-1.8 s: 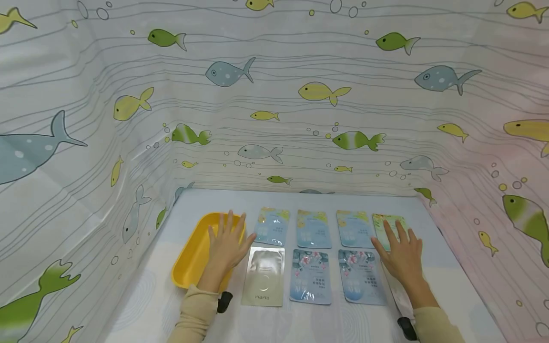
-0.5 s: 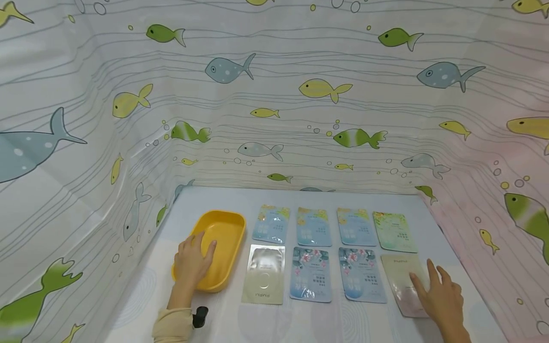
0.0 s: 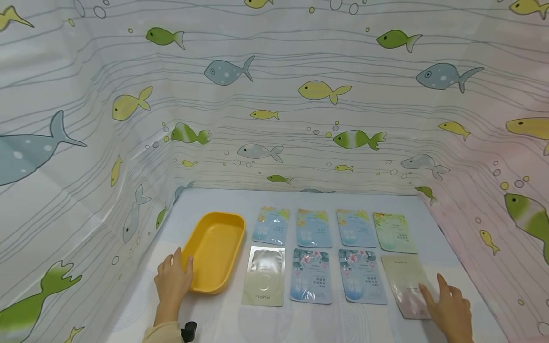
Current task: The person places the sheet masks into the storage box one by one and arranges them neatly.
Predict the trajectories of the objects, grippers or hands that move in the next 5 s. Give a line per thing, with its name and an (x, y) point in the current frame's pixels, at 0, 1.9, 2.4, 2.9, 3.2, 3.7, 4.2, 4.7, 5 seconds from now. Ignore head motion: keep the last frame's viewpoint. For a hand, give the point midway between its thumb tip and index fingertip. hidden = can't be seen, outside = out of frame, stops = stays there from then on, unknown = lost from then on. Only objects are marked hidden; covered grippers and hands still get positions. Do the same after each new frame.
beige foil sheet mask packet: (407, 286) hidden hidden (404, 273) (387, 262) (353, 246) (326, 235) (289, 228) (271, 228)
left hand: (178, 255) (167, 269) stops

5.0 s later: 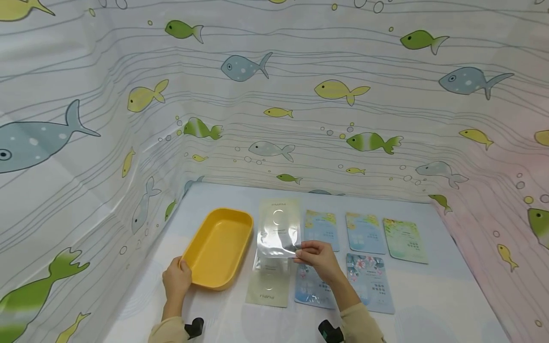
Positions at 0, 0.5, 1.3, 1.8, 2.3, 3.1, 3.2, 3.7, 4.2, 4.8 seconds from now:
beige foil sheet mask packet: (280, 228) (257, 233) (232, 240) (223, 245) (220, 249) (218, 250) (218, 250) (218, 251) stops
right hand: (293, 253) (270, 256) (238, 261) (224, 263) (221, 265) (219, 268) (219, 268) (218, 270) (219, 270) (230, 266)

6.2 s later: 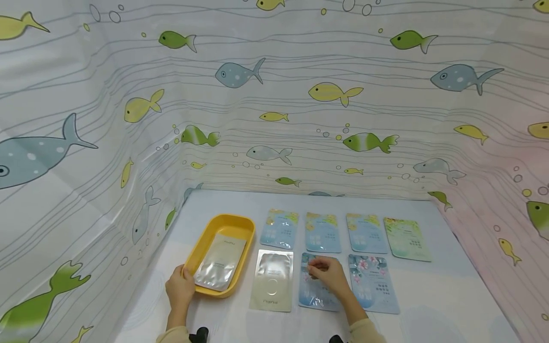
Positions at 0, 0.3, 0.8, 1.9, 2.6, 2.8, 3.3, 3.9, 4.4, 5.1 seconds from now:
blue sheet mask packet with pink flowers: (372, 282) (372, 282) (372, 282) (372, 282) (372, 282) (372, 282) (373, 281) (373, 281) (371, 279) (352, 263)
right hand: (303, 269) (320, 272) (339, 280) (381, 297) (393, 308) (393, 310) (391, 314) (394, 311) (393, 303) (374, 284)

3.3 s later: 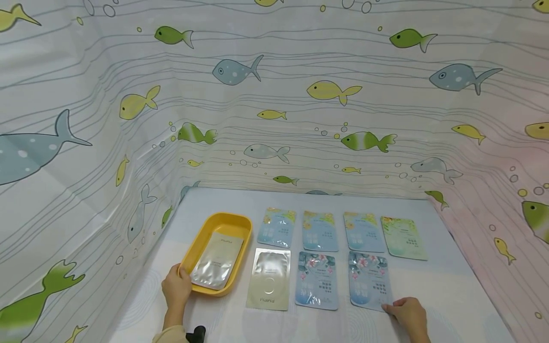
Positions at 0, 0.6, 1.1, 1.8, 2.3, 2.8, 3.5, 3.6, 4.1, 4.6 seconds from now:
blue sheet mask packet with pink flowers: (370, 280) (370, 280) (368, 278) (349, 262) (328, 252) (309, 249) (278, 249) (274, 250) (252, 252) (236, 254)
right hand: (387, 312) (391, 309) (389, 302) (371, 283) (350, 271) (327, 263) (296, 261) (291, 261) (268, 262) (249, 264)

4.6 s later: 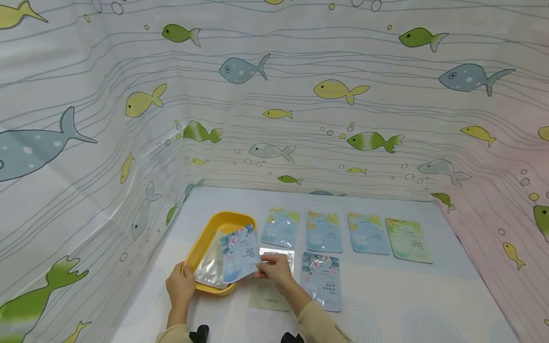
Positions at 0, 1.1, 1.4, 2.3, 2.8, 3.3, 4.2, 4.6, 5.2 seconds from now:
blue sheet mask packet with pink flowers: (240, 253) (222, 257) (221, 257) (219, 261) stops
right hand: (253, 264) (231, 268) (229, 269) (227, 275) (229, 275) (262, 272) (296, 277) (306, 281) (321, 287)

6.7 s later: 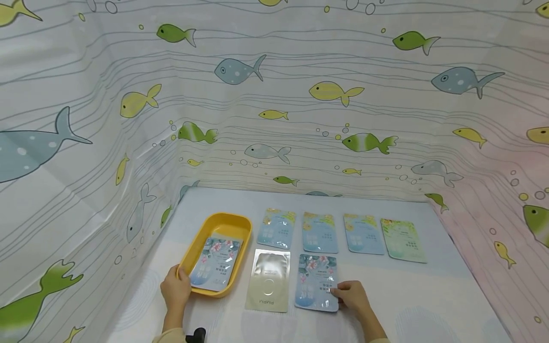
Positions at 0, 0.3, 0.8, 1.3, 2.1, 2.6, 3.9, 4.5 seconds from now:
blue sheet mask packet with pink flowers: (317, 282) (316, 282) (315, 274) (304, 263) (278, 251) (264, 253) (231, 259) (227, 259)
right hand: (330, 293) (330, 292) (329, 284) (316, 271) (291, 256) (275, 257) (241, 263) (234, 264)

